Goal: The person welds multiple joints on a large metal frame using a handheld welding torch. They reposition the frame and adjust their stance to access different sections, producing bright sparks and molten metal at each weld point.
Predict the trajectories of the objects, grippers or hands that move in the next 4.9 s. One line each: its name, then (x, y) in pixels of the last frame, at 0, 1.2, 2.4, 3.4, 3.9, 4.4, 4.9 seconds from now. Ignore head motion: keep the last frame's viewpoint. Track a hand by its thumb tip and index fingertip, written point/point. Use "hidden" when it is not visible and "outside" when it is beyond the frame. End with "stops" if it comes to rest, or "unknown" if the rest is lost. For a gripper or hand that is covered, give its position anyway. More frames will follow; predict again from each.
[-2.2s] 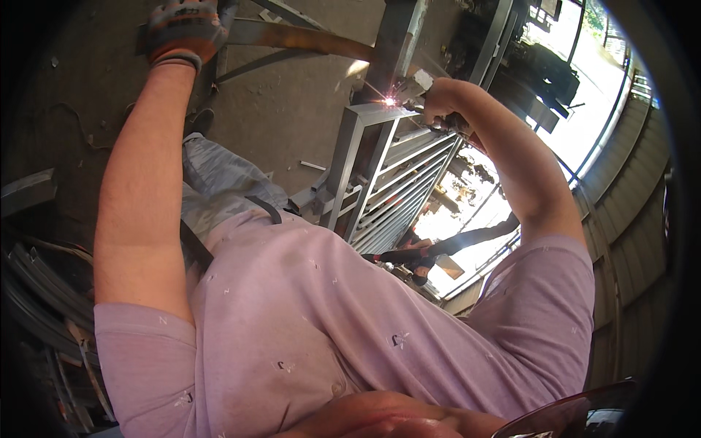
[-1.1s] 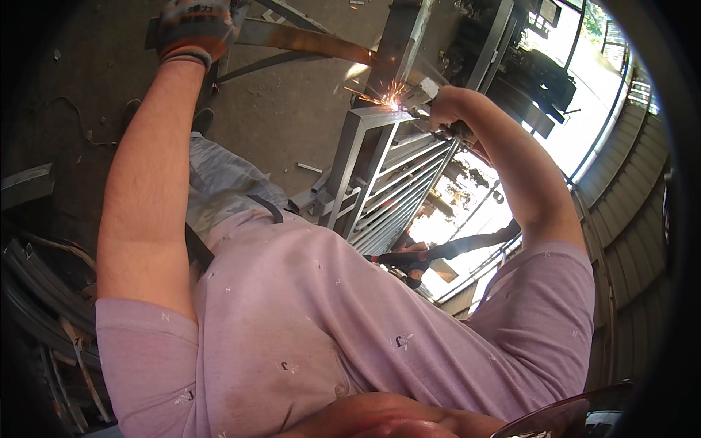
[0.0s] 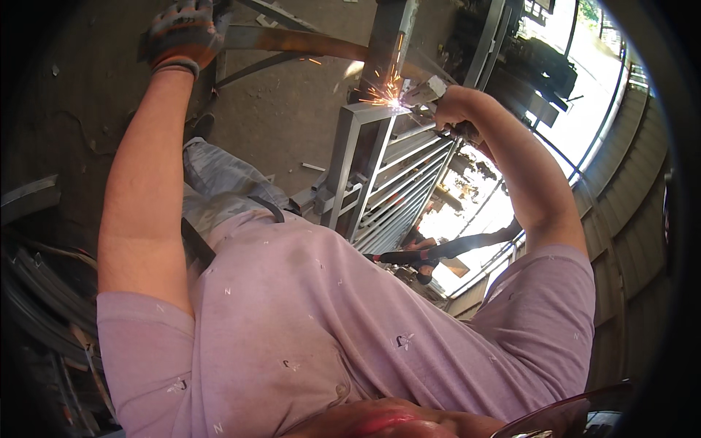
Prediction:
silver handheld welding torch: (429, 91) (380, 218) (319, 259) (355, 242) (362, 208) (263, 110) (266, 112)
black and red welding cable: (466, 244) (466, 244) (466, 244) (466, 244) (466, 244) (458, 232) (425, 209)
left hand: (217, 16)/(200, 4) (150, 21)/(136, 16) (305, 89)/(299, 89) (261, 140)/(255, 133) (198, 152)/(206, 147) (122, 113)/(119, 100) (146, 102)/(143, 90)
right hand: (445, 126)/(448, 130) (358, 228)/(360, 219) (304, 254)/(302, 253) (353, 228)/(350, 226) (373, 185)/(363, 183) (308, 125)/(313, 118) (326, 128)/(326, 120)

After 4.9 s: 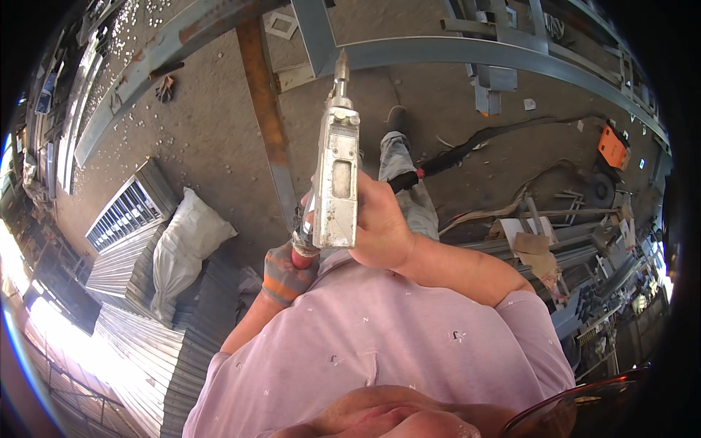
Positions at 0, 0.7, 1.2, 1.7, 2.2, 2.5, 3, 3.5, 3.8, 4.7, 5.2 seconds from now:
silver handheld welding torch: (337, 170) (328, 172) (323, 175) (323, 177) (321, 178) (321, 179) (323, 181) (328, 185) (328, 186) (326, 192) (326, 194)
left hand: (316, 254)/(311, 252) (309, 258)/(309, 257) (310, 261)/(311, 258) (306, 262)/(309, 257) (306, 265)/(310, 258) (305, 265)/(308, 257) (305, 269)/(306, 263) (306, 273)/(307, 267) (307, 274)/(309, 267) (308, 274)/(308, 268) (307, 278)/(309, 274)
right hand: (313, 219)/(315, 189) (310, 216)/(311, 189) (306, 217)/(307, 192) (304, 218)/(307, 189) (302, 220)/(305, 189) (302, 224)/(305, 189) (303, 227)/(307, 194) (302, 230)/(307, 197) (302, 233)/(306, 200) (301, 237)/(305, 206) (302, 237)/(304, 206)

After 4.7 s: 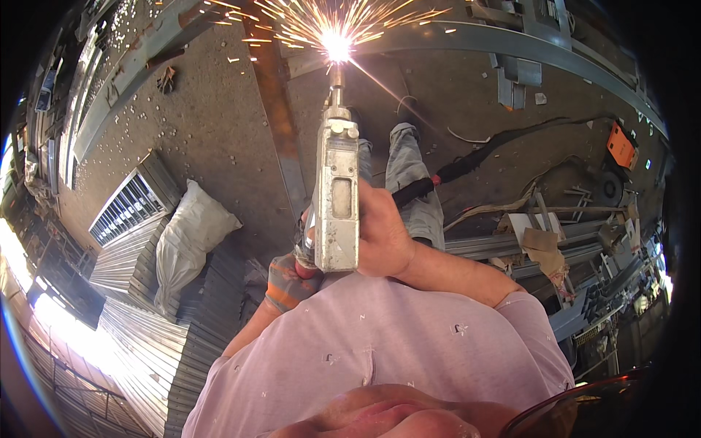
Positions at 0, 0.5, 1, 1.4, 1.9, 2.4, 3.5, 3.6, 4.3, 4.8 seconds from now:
silver handheld welding torch: (337, 186) (336, 188) (334, 187) (331, 175) (347, 193) (347, 189) (353, 188) (354, 190) (350, 196) (347, 196)
right hand: (312, 236)/(316, 202) (313, 236)/(316, 202) (312, 238)/(315, 205) (317, 226)/(315, 201) (327, 220)/(321, 201) (321, 232)/(322, 191) (322, 231)/(322, 183) (322, 231)/(322, 184) (319, 236)/(317, 183) (317, 239)/(316, 190)

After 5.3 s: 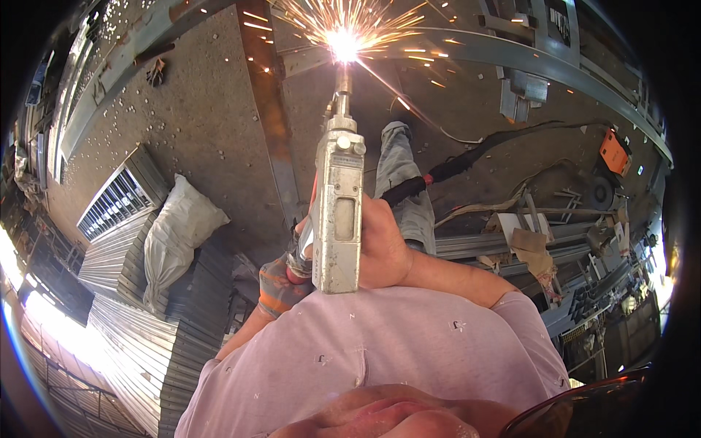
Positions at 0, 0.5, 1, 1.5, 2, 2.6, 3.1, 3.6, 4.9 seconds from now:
silver handheld welding torch: (340, 201) (337, 204) (333, 206) (329, 182) (322, 200) (305, 211) (313, 210) stops
right hand: (311, 252)/(309, 201) (312, 252)/(307, 205) (309, 258)/(306, 209) (307, 240)/(308, 210) (297, 253)/(299, 212) (286, 264)/(298, 209) (292, 258)/(302, 210) stops

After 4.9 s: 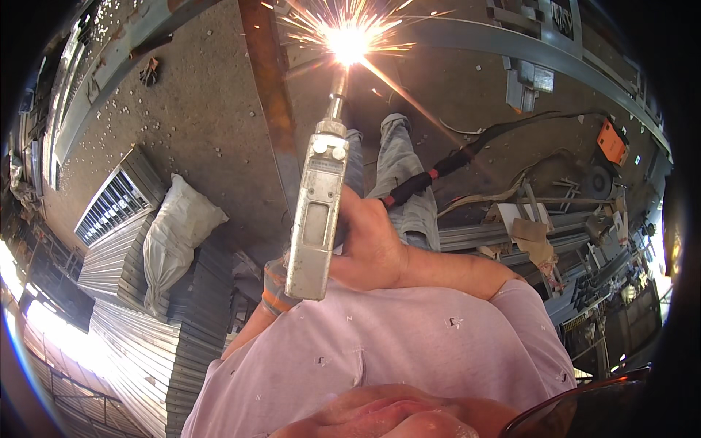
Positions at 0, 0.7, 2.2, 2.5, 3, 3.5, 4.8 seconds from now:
left hand: (313, 274)/(310, 255) (315, 274)/(313, 255) (318, 271)/(315, 251) (318, 272)/(315, 254) (315, 270)/(313, 254) (317, 269)/(315, 252) (328, 255)/(323, 231)
right hand: (303, 257)/(309, 204) (306, 262)/(311, 211) (304, 252)/(313, 203) (305, 251)/(313, 205) (303, 251)/(315, 204) (303, 249)/(313, 202) (305, 241)/(316, 197)

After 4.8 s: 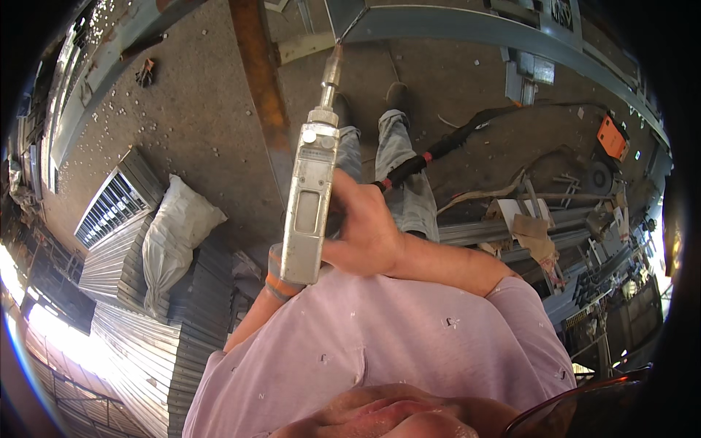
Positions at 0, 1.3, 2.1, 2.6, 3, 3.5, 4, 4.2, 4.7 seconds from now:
silver handheld welding torch: (310, 195) (365, 159) (513, 230) (379, 291) (179, 410) outside outside outside (73, 408)
black and red welding cable: (427, 158) (434, 148) (467, 198) (492, 247) (443, 364) (439, 300) (397, 327) (342, 336) (263, 338)
left hand: (325, 254)/(321, 230) (353, 223)/(363, 208) (327, 222)/(326, 199) (407, 287)/(425, 266) (290, 390)/(284, 370) (235, 416)/(221, 396) (192, 428)/(182, 410) (155, 425)/(143, 405) (103, 394)/(95, 380)
right hand: (299, 241)/(310, 196) (323, 232)/(351, 172) (472, 234)/(477, 223) (372, 353)/(400, 350) (464, 217)/(478, 201) (471, 199)/(472, 193) (435, 242)/(433, 231) (378, 255)/(381, 243) (297, 273)/(300, 265)

